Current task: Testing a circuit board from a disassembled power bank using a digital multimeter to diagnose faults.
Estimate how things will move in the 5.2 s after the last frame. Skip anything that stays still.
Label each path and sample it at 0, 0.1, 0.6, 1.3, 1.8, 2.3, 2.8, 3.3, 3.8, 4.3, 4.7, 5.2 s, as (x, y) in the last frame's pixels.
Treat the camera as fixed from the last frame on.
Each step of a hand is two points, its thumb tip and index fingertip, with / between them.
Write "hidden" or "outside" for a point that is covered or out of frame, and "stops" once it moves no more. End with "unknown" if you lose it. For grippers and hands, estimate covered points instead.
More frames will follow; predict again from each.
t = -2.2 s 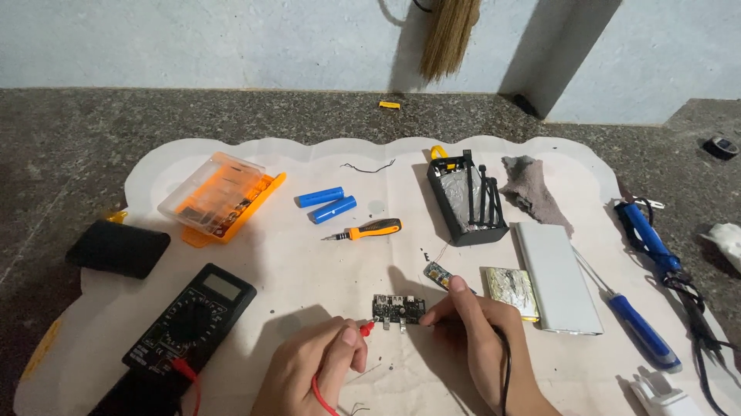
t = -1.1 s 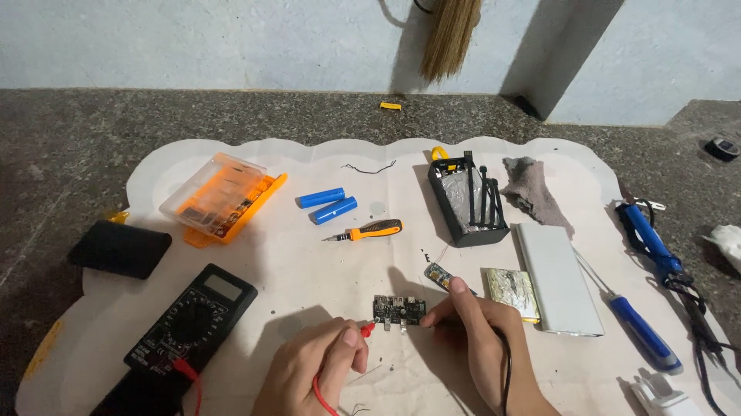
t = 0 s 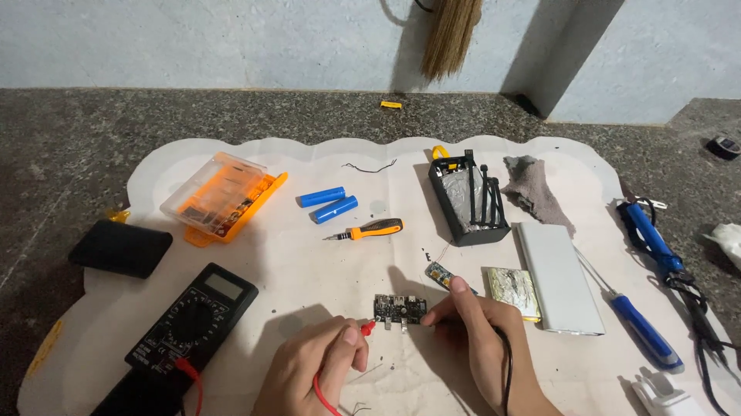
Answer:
right hand: (455, 279)/(424, 333) (455, 279)/(424, 333) (455, 278)/(424, 333) (455, 278)/(424, 332) (454, 278)/(422, 331) (453, 279)/(421, 332) (452, 279)/(421, 330) (450, 279)/(418, 332) (444, 279)/(418, 335) stops

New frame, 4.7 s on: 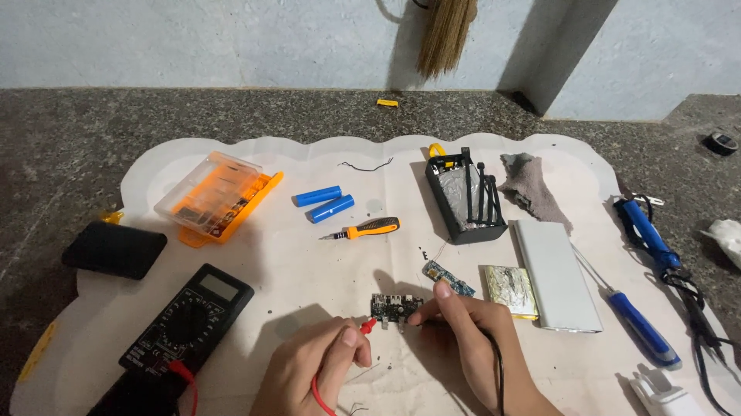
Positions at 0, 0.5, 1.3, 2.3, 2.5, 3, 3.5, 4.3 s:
red multimeter probe: (364, 329) (365, 332) (366, 330) (365, 331) (366, 330) (365, 330) (356, 327) (367, 302)
black multimeter probe: (440, 322) (440, 323) (440, 322) (437, 325) (438, 325) (436, 325) (445, 320) (468, 301)
left hand: (350, 324)/(361, 372) (351, 327)/(358, 372) (350, 325)/(361, 372) (351, 326)/(360, 373) (351, 326)/(363, 371) (351, 326)/(360, 370) (348, 326)/(352, 366) (335, 342)/(387, 309)
right hand: (436, 281)/(410, 334) (437, 282)/(409, 332) (436, 281)/(410, 332) (433, 285)/(406, 335) (434, 285)/(407, 335) (431, 288)/(407, 335) (441, 277)/(414, 330) (522, 270)/(423, 290)

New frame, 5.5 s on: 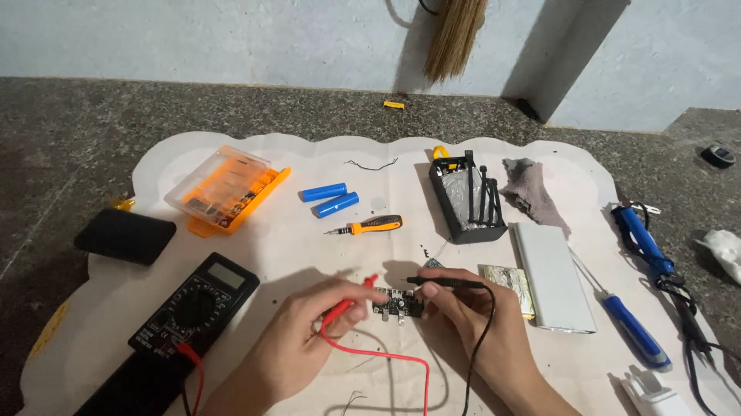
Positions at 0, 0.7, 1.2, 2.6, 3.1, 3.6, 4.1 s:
black circuit board with USB ports: (397, 303) (396, 301) (397, 300) (408, 313) (416, 323) (418, 328) (418, 331)
red multimeter probe: (344, 305) (363, 277) (360, 273) (373, 289) (374, 291) (379, 293) (384, 296)
black multimeter probe: (449, 282) (433, 288) (434, 287) (454, 336) (464, 345) (469, 352) (481, 340)
left hand: (360, 316)/(382, 303) (381, 305)/(381, 279) (378, 304)/(376, 283) (381, 317)/(388, 307) (387, 317)/(388, 313) (390, 320)/(394, 317) (391, 323)/(402, 322)
right hand: (426, 285)/(416, 278) (412, 294)/(405, 284) (412, 292)/(403, 284) (403, 320)/(402, 303) (408, 323)/(409, 310) (414, 320)/(412, 316) (423, 318)/(409, 314)

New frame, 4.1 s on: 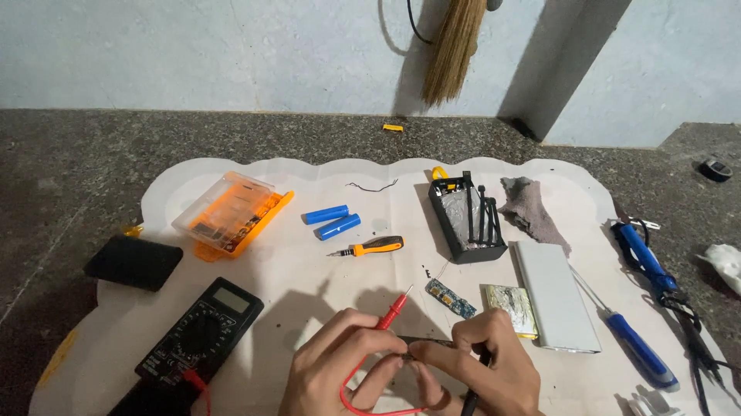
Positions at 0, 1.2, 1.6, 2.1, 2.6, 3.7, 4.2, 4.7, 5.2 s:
black circuit board with USB ports: (419, 357) (419, 370) (422, 350) (404, 338) (393, 331) stops
red multimeter probe: (386, 322) (389, 333) (372, 323) (360, 334) (345, 314) (354, 338) (351, 355) (353, 359) (355, 361)
black multimeter probe: (482, 366) (494, 373) (491, 379) (468, 337) (456, 330) (429, 343) stops
left hand: (393, 349)/(403, 348) (400, 358)/(410, 359) (380, 360)/(394, 343) (388, 344)/(382, 342) (355, 321)/(369, 302) outside/(368, 347) (352, 397)/(361, 376) outside/(364, 374) outside/(367, 373)
right hand: (424, 344)/(410, 341) (426, 367)/(418, 348) (418, 367)/(435, 325) (479, 317)/(451, 321) (428, 319)/(438, 321) (404, 337)/(412, 345) (401, 340)/(407, 340) stops

